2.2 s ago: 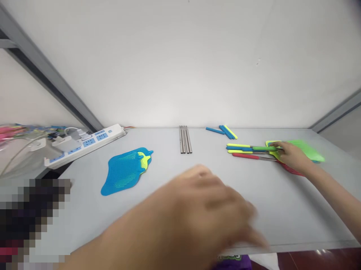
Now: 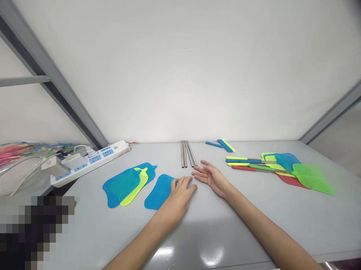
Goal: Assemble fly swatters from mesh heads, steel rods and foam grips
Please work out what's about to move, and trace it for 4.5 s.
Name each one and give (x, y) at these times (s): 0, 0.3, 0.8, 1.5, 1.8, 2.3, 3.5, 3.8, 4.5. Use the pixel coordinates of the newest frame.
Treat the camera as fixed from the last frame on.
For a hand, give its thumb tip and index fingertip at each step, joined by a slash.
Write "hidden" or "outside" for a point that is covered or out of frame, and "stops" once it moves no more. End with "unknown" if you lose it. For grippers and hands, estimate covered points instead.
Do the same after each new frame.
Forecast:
blue mesh swatter head: (162, 193) (163, 190) (163, 190) (163, 187) (163, 187) (173, 188) (186, 180) (193, 182) (199, 177)
steel rod: (192, 154) (193, 153) (194, 152) (201, 151) (203, 153) (205, 155) (214, 162) (216, 167) (218, 167)
left hand: (185, 195)/(198, 191) (186, 195)/(200, 190) (187, 196)/(200, 189) (187, 194)/(199, 189) (192, 193)/(198, 186) (184, 195)/(180, 173) (198, 185)/(181, 166) (202, 186)/(189, 173) (202, 185)/(195, 170)
right hand: (204, 167)/(203, 161) (205, 165)/(204, 161) (205, 166)/(203, 161) (214, 161)/(213, 158) (217, 161)/(215, 160) (216, 162)/(218, 160) (236, 156)/(232, 161) (237, 156)/(233, 162) (238, 156)/(233, 159)

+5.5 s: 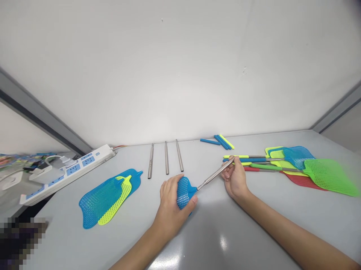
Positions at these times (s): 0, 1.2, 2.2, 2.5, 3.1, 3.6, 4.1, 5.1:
right hand: (238, 157)/(231, 161) (236, 158)/(232, 159) (237, 159)/(233, 158) (236, 158)/(232, 159) (232, 159)/(231, 162) (232, 159)/(230, 163) (231, 159)/(229, 163) (227, 159)/(227, 163)

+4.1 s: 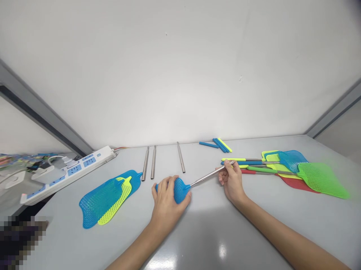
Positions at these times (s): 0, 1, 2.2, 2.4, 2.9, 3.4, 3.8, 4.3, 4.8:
blue mesh swatter head: (177, 192) hidden (178, 192) (178, 192) (178, 192) (176, 196) (174, 203) stops
steel rod: (153, 163) (153, 163) (153, 163) (153, 163) (153, 163) (153, 163) (159, 157) (165, 158) (173, 160)
steel rod: (146, 164) (146, 164) (146, 164) (146, 164) (146, 164) (146, 164) (155, 157) (162, 158) (170, 160)

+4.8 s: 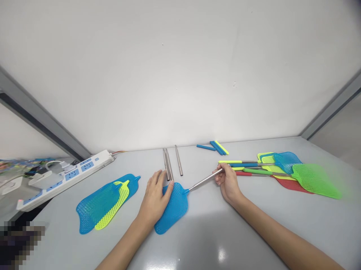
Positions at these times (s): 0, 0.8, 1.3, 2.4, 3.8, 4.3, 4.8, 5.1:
steel rod: (169, 164) (179, 161) stops
steel rod: (166, 164) (176, 161) stops
left hand: (172, 184)/(169, 171) (177, 190)/(181, 177) (179, 190)/(183, 177) (180, 190)/(184, 177) (182, 187)/(183, 171) (182, 188)/(184, 172) (183, 187)/(187, 182) (182, 185)/(188, 177)

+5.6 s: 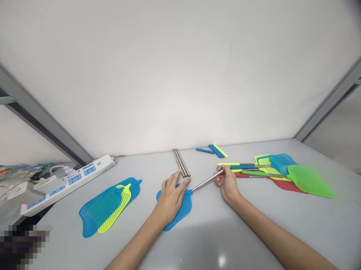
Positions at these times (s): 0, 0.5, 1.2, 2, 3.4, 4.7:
steel rod: (183, 163) (184, 162) (183, 163) (183, 164) (191, 150) (191, 156)
left hand: (184, 189)/(191, 179) (188, 189)/(192, 178) (188, 189)/(192, 179) (184, 186)/(187, 172) (190, 142)/(191, 141) (190, 151)/(195, 158)

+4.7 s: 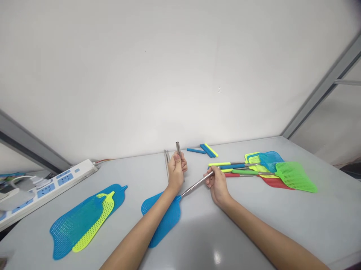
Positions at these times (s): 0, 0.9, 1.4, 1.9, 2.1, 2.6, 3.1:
steel rod: (180, 159) (180, 162) (181, 154) (188, 163) (188, 167) (182, 167) (172, 167)
left hand: (178, 154)/(184, 160) (177, 156)/(183, 162) (184, 149)/(186, 148) (187, 170)/(201, 173) (188, 173)/(201, 177) (190, 174)/(196, 173) (179, 166)/(181, 160)

